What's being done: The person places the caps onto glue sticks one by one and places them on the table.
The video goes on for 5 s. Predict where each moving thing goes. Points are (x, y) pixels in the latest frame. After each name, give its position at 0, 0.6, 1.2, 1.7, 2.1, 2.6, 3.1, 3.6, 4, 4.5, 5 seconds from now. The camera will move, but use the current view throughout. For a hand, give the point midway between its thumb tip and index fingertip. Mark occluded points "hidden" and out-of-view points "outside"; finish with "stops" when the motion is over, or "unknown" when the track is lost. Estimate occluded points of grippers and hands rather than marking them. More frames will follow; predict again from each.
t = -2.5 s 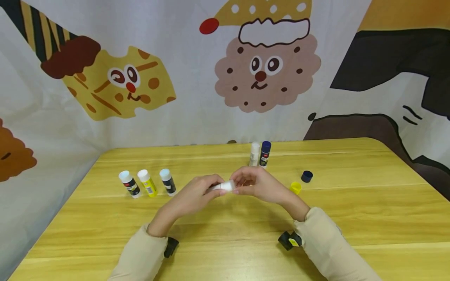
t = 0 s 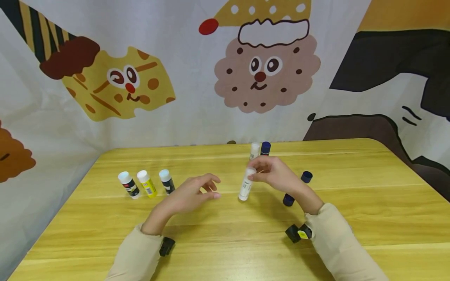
white glue stick: (247, 184) (253, 181) (258, 177) (261, 176) (263, 175) (265, 174) (266, 173) (268, 173) (273, 169) (276, 165) (276, 161)
left hand: (223, 190) (223, 190) (216, 190) (207, 190) (199, 188) (189, 188) (180, 191) (173, 194) (169, 194) (165, 195) (163, 196)
right hand: (249, 173) (255, 170) (260, 166) (263, 165) (265, 164) (266, 164) (267, 163) (269, 163) (275, 158) (278, 155) (278, 151)

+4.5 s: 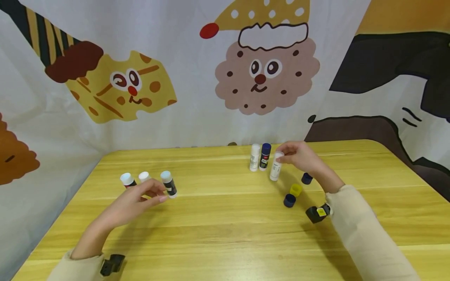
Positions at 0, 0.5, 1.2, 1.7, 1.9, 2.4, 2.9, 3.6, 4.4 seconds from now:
white glue stick: (276, 166) (276, 163) (275, 159) stops
left hand: (166, 196) (164, 197) (162, 199) (161, 198) (160, 198) (159, 197) (160, 194) (163, 189) (166, 183)
right hand: (278, 156) (278, 153) (276, 150) (276, 148) (276, 148) (276, 148) (280, 147) (288, 149) (293, 157)

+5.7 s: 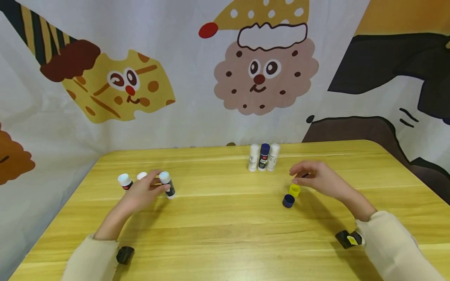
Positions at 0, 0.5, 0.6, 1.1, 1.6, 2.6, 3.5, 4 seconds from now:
dark blue glue stick: (168, 185) (168, 185) (168, 185) (167, 185) (167, 185) (169, 188) (177, 189) (184, 190)
dark blue cap: (288, 201) (288, 201) (288, 201) (288, 201) (288, 201) (289, 202) (284, 195) (276, 192)
left hand: (168, 179) (169, 179) (168, 178) (169, 181) (169, 182) (170, 186) (178, 187) (187, 188)
right hand: (292, 178) (292, 188) (291, 190) (292, 197) (291, 199) (290, 203) (287, 196) (277, 193)

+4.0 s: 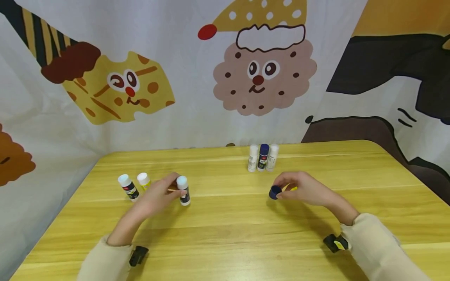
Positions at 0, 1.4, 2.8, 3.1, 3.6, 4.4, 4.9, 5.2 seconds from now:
dark blue glue stick: (184, 190) (205, 194) (224, 197) stops
dark blue cap: (275, 192) (251, 189) (244, 193) (244, 193) (242, 194) stops
left hand: (186, 189) (212, 192) (231, 201) (231, 201) stops
right hand: (277, 193) (250, 191) (240, 196) (239, 197) stops

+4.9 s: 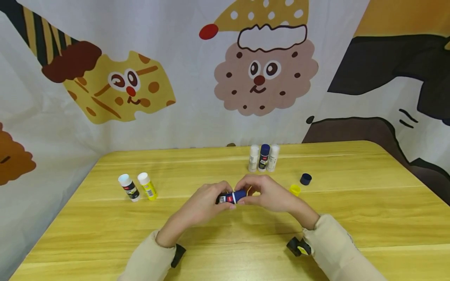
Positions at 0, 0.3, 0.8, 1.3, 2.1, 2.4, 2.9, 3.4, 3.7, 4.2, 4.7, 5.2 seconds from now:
dark blue glue stick: (226, 199) (226, 199) (226, 199) (226, 199) (224, 197) (223, 195) (227, 201) (231, 199) (235, 197) (242, 192) (253, 185) (268, 174)
dark blue cap: (240, 196) (241, 197) (241, 197) (240, 196) (239, 195) (238, 193) (239, 193) (241, 189) (244, 186) (250, 182) (260, 174) (273, 163)
left hand: (235, 202) (235, 203) (236, 203) (236, 203) (236, 201) (235, 198) (236, 199) (233, 197) (231, 194) (227, 191) (218, 191) (207, 191)
right hand: (237, 199) (238, 199) (238, 199) (238, 200) (239, 197) (240, 196) (239, 195) (241, 192) (244, 189) (249, 184) (259, 176) (271, 164)

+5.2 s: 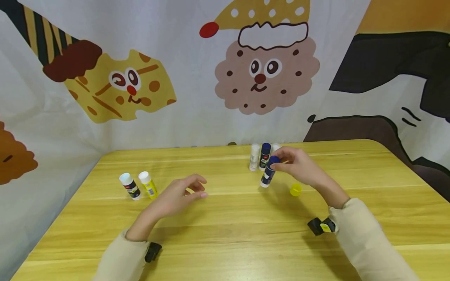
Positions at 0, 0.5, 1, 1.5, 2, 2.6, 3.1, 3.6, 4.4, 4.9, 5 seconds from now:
dark blue glue stick: (269, 173) (278, 167) (283, 164) (284, 160) stops
dark blue cap: (274, 162) (283, 157) (287, 152) (288, 148) stops
left hand: (208, 190) (197, 190) (188, 191) (182, 194) (175, 196) (167, 198) (161, 197) (154, 197) (144, 193) (144, 188) (144, 187)
right hand: (272, 163) (281, 157) (286, 152) (287, 150) (286, 149) (286, 148) (287, 148) (293, 151) (297, 167) (298, 178) (299, 180)

